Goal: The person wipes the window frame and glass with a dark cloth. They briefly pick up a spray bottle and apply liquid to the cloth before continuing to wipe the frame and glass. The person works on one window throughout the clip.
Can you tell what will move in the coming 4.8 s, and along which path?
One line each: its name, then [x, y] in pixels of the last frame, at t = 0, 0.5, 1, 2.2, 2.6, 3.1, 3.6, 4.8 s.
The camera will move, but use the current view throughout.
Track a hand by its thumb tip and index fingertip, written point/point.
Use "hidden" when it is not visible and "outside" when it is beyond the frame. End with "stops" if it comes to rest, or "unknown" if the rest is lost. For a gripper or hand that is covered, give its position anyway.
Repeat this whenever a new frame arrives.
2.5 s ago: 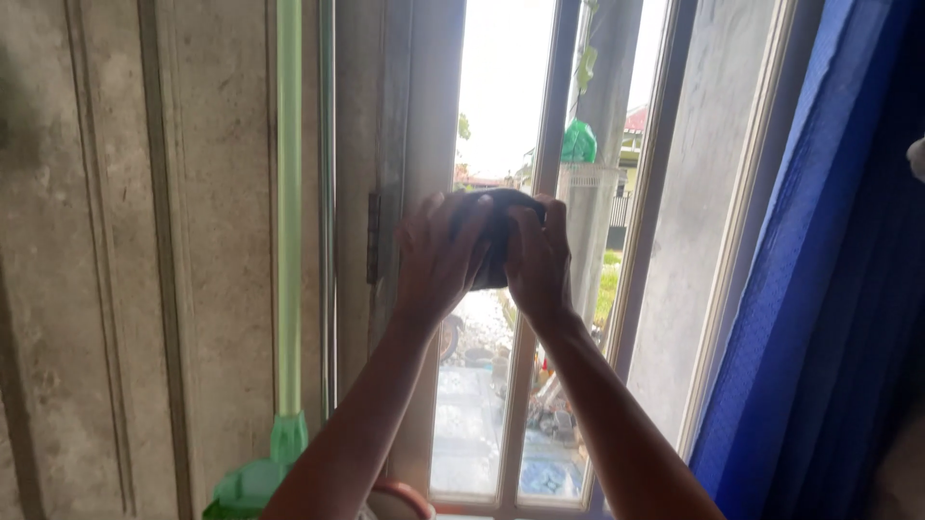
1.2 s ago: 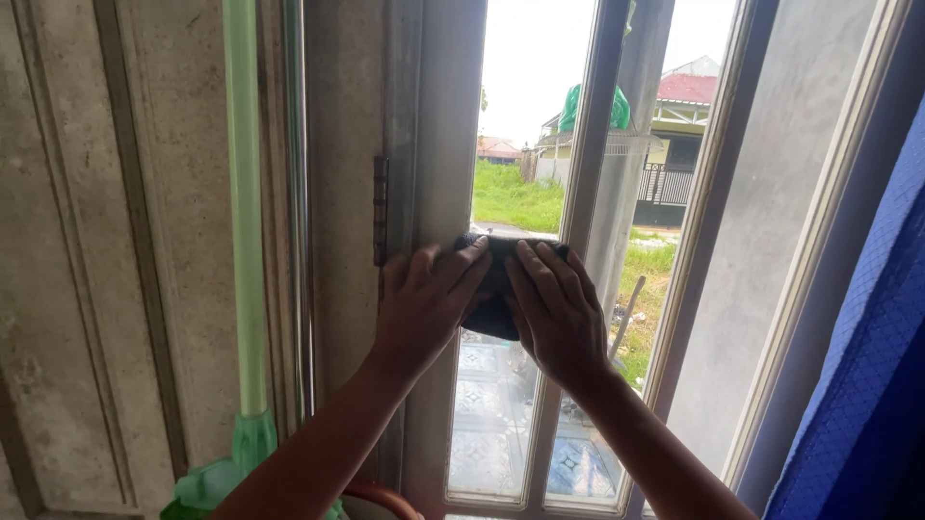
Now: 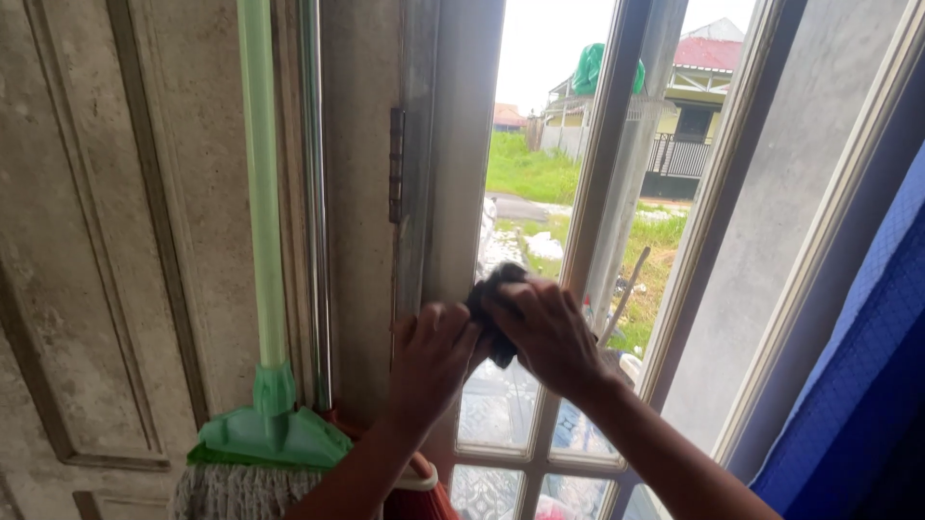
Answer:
dark cloth: [500, 311] [486, 418] [524, 334] [489, 439] [499, 365] [505, 428] [518, 389] [529, 157]
left hand: [489, 331]/[469, 338] [456, 435]/[453, 441] [500, 372]/[485, 346] [467, 451]/[457, 436] [486, 356]/[473, 360] [477, 422]/[468, 432] [488, 406]/[499, 380] [519, 164]/[514, 133]
right hand: [515, 323]/[490, 308] [486, 428]/[481, 424] [527, 344]/[518, 328] [476, 443]/[478, 436] [487, 364]/[490, 351] [508, 435]/[491, 417] [518, 418]/[515, 372] [543, 184]/[524, 127]

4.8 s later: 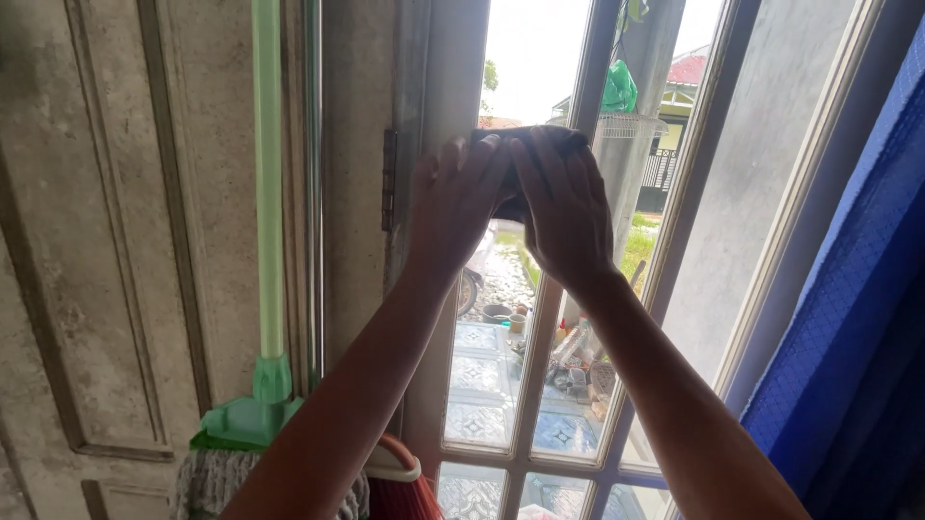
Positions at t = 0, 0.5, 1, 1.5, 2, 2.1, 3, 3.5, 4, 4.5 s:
dark cloth: [517, 166] [501, 284] [501, 354] [512, 260] [507, 294] [502, 320] [498, 314] [495, 375] [502, 314] [496, 392]
left hand: [510, 172]/[504, 143] [482, 286]/[488, 275] [470, 361]/[489, 333] [501, 285]/[500, 231] [500, 325]/[491, 270] [495, 353]/[488, 298] [488, 340]/[483, 300] [465, 390]/[474, 367] [473, 321]/[480, 309] [470, 407]/[471, 421]
right hand: [531, 192]/[511, 139] [504, 303]/[501, 270] [489, 383]/[493, 339] [492, 296]/[501, 242] [490, 326]/[497, 279] [488, 354]/[495, 308] [488, 345]/[491, 305] [488, 411]/[488, 365] [500, 338]/[493, 301] [509, 407]/[489, 403]

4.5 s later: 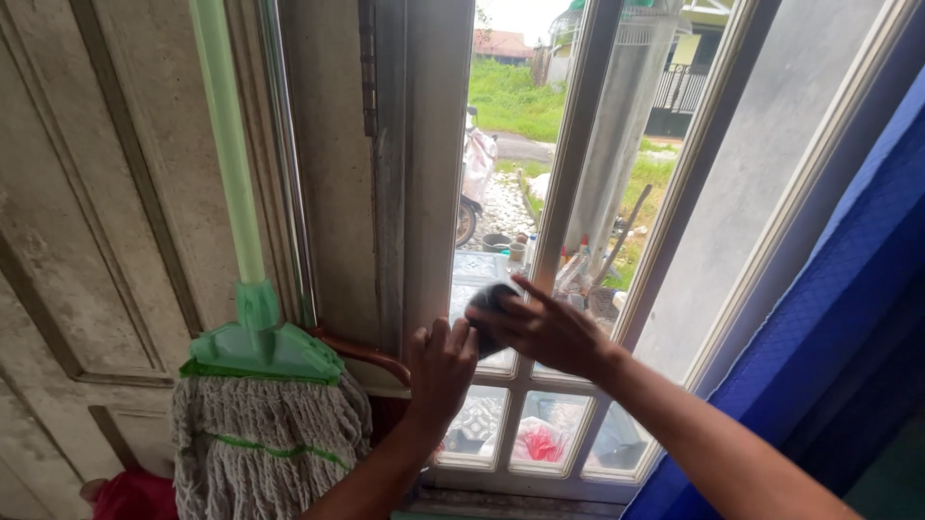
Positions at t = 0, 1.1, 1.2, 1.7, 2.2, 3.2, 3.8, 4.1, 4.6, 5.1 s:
dark cloth: [493, 316] [502, 261] [503, 226] [527, 131] [486, 167] [522, 169] [500, 341] [522, 267] [485, 169] [475, 333]
left hand: [467, 332]/[469, 345] [468, 268]/[493, 248] [471, 234]/[495, 211] [438, 178]/[441, 155] [474, 207]/[467, 169] [492, 185]/[504, 162] [482, 334]/[489, 334] [490, 270]/[499, 266] [455, 198]/[459, 213] [454, 323]/[442, 319]
right hand: [506, 331]/[486, 327] [505, 290]/[499, 251] [508, 258]/[502, 212] [553, 152]/[518, 132] [488, 200]/[474, 189] [518, 184]/[517, 173] [505, 338]/[509, 346] [521, 266]/[526, 272] [476, 197]/[470, 186] [478, 349]/[470, 349]

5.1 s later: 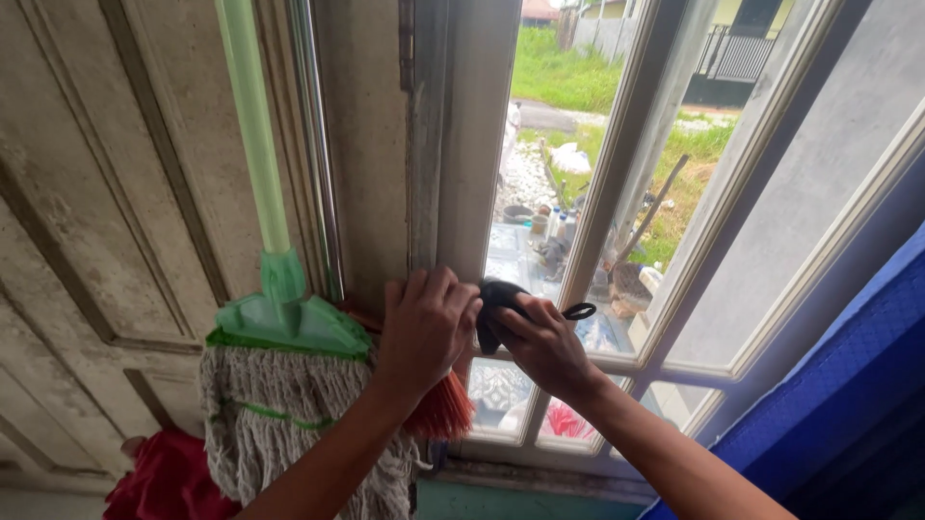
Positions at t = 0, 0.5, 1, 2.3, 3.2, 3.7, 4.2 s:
dark cloth: [502, 311] [531, 335] [527, 334] [563, 123] [527, 291] [552, 197] [553, 191]
left hand: [482, 302]/[468, 297] [478, 293]/[473, 286] [489, 313]/[477, 307] [530, 158]/[563, 112] [503, 302]/[507, 280] [519, 204]/[538, 168] [524, 202]/[533, 172]
right hand: [504, 328]/[496, 328] [534, 364]/[532, 367] [524, 356]/[525, 366] [570, 153]/[566, 98] [526, 312]/[516, 278] [572, 225]/[559, 177] [546, 217]/[542, 174]

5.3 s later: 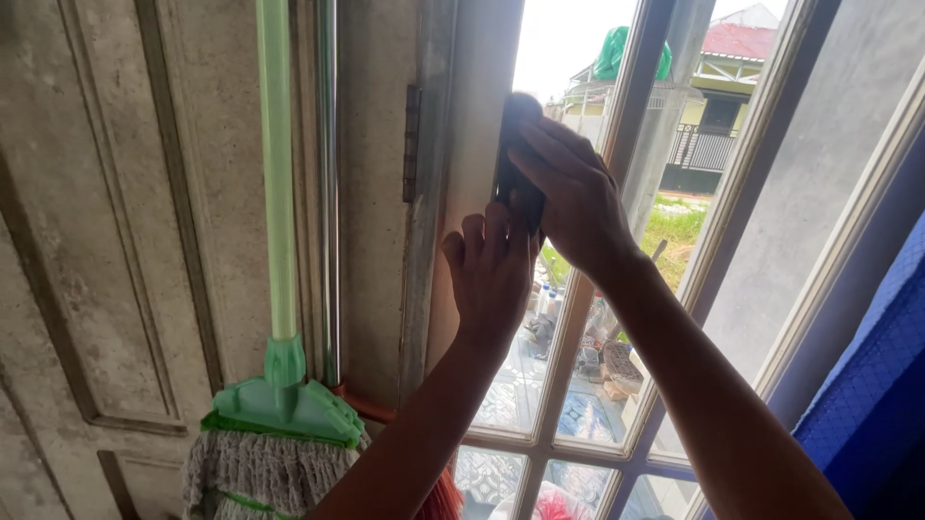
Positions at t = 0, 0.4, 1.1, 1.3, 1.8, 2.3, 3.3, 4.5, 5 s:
dark cloth: [520, 162] [508, 262] [542, 207] [536, 249] [547, 145] [521, 267] [518, 275] [505, 488] outside
left hand: [533, 218]/[513, 211] [509, 310]/[503, 297] [493, 215]/[508, 194] [495, 247]/[518, 229] [521, 144]/[530, 132] [512, 273]/[504, 266] [499, 278]/[501, 276] [489, 468]/[495, 469] outside/[473, 502]
right hand: [518, 175]/[506, 148] [513, 276]/[500, 260] [550, 230]/[560, 178] [551, 272]/[557, 236] [557, 170]/[546, 118] [526, 272]/[520, 250] [536, 278]/[519, 253] [515, 484]/[502, 465] outside

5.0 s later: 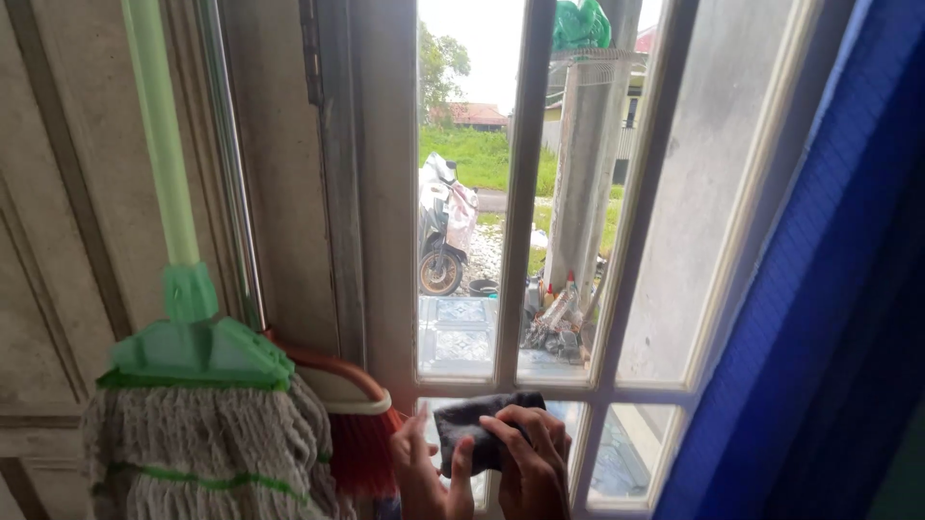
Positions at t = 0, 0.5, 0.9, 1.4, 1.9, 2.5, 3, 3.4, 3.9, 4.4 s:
dark cloth: [484, 429] [486, 466] [501, 467] [508, 465] [517, 455] [507, 469] [495, 474] [502, 460] stops
left hand: [467, 442]/[423, 404] [458, 439]/[459, 435] [464, 440]/[444, 402] [466, 439]/[461, 421] [475, 445]/[475, 430] [471, 463]/[482, 438] [457, 468]/[463, 422] [461, 464]/[443, 426] [461, 418]/[459, 453] [477, 439]/[438, 394]
right hand: [495, 440]/[484, 420] [518, 458]/[549, 403] [535, 436]/[541, 398] [543, 427]/[561, 391] [557, 430]/[562, 396] [551, 431]/[558, 400] [523, 438]/[543, 400] [539, 436]/[540, 415] [537, 427]/[545, 411] [543, 424]/[551, 402]

